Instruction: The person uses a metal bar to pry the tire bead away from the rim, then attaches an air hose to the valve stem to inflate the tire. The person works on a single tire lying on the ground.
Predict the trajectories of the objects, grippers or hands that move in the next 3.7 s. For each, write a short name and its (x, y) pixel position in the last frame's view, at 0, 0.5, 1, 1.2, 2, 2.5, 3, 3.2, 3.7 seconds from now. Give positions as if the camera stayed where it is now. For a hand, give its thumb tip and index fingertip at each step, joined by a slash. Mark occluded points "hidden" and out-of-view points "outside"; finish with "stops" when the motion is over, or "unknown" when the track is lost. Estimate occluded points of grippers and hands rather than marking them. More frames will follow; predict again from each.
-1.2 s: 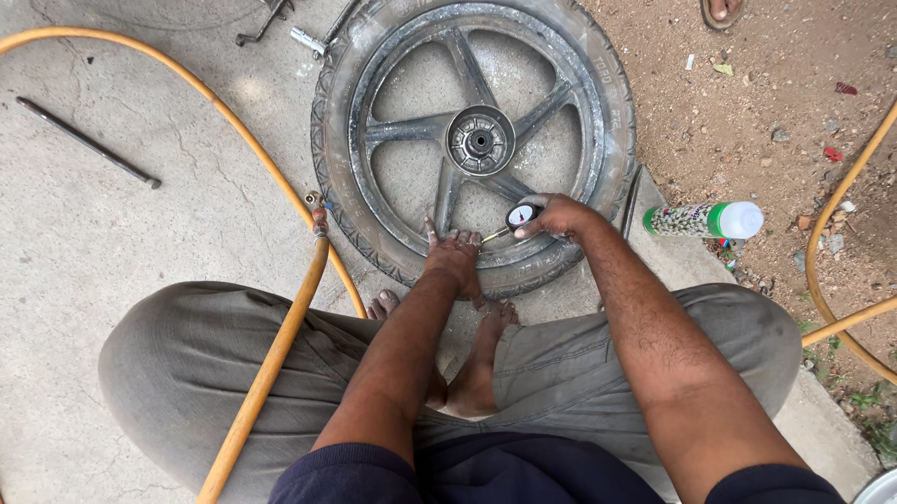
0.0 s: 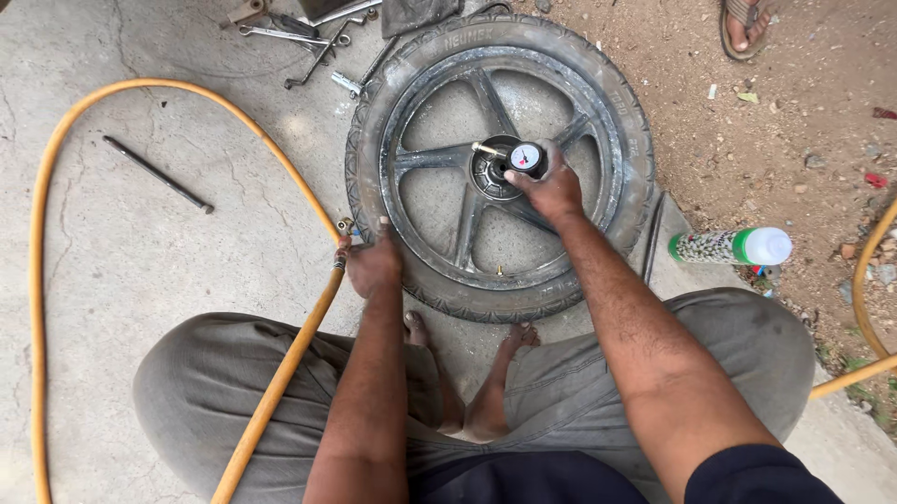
tire pressure gauge: (524, 157) (493, 152) (508, 170) stops
orange air hose with nozzle: (290, 364) (218, 334) (310, 148) (324, 128) (297, 129) (275, 153) (290, 174) (283, 175) (280, 185)
left hand: (385, 222)/(359, 243) (370, 175)/(372, 179) (511, 246)/(483, 213) (515, 324)/(493, 237) (495, 339)/(490, 251) (494, 338)/(488, 250) stops
right hand: (506, 179)/(536, 148) (475, 150)/(490, 113) (490, 140)/(489, 136) (541, 117)/(536, 140) (543, 130)/(539, 153) (535, 132)/(545, 151) (535, 144)/(549, 160) stops

